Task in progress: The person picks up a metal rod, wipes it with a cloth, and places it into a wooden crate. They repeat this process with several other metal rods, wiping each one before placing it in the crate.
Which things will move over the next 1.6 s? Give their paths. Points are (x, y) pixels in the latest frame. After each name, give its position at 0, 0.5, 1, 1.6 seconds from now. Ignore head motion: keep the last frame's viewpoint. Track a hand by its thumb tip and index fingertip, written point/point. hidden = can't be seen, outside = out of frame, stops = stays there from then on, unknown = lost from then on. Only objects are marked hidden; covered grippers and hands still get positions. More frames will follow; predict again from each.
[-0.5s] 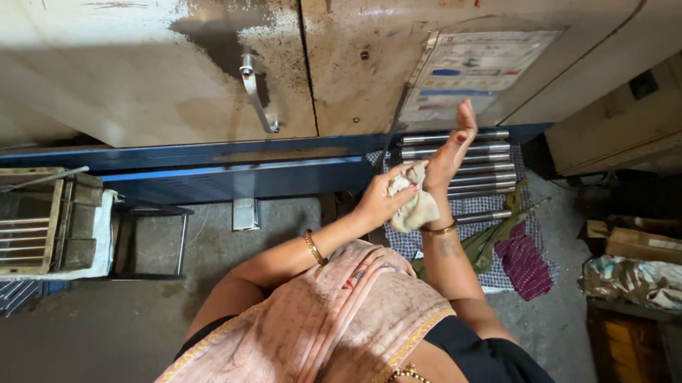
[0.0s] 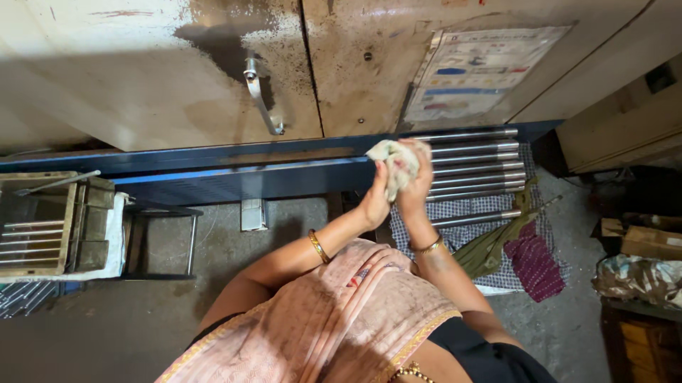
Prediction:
off-white wiping cloth: (395, 166) (428, 155) (385, 159) (385, 159)
left hand: (376, 158)/(403, 148) (361, 138)/(368, 125) outside outside
right hand: (394, 163)/(399, 147) (435, 142)/(457, 128) (323, 73)/(322, 50) outside

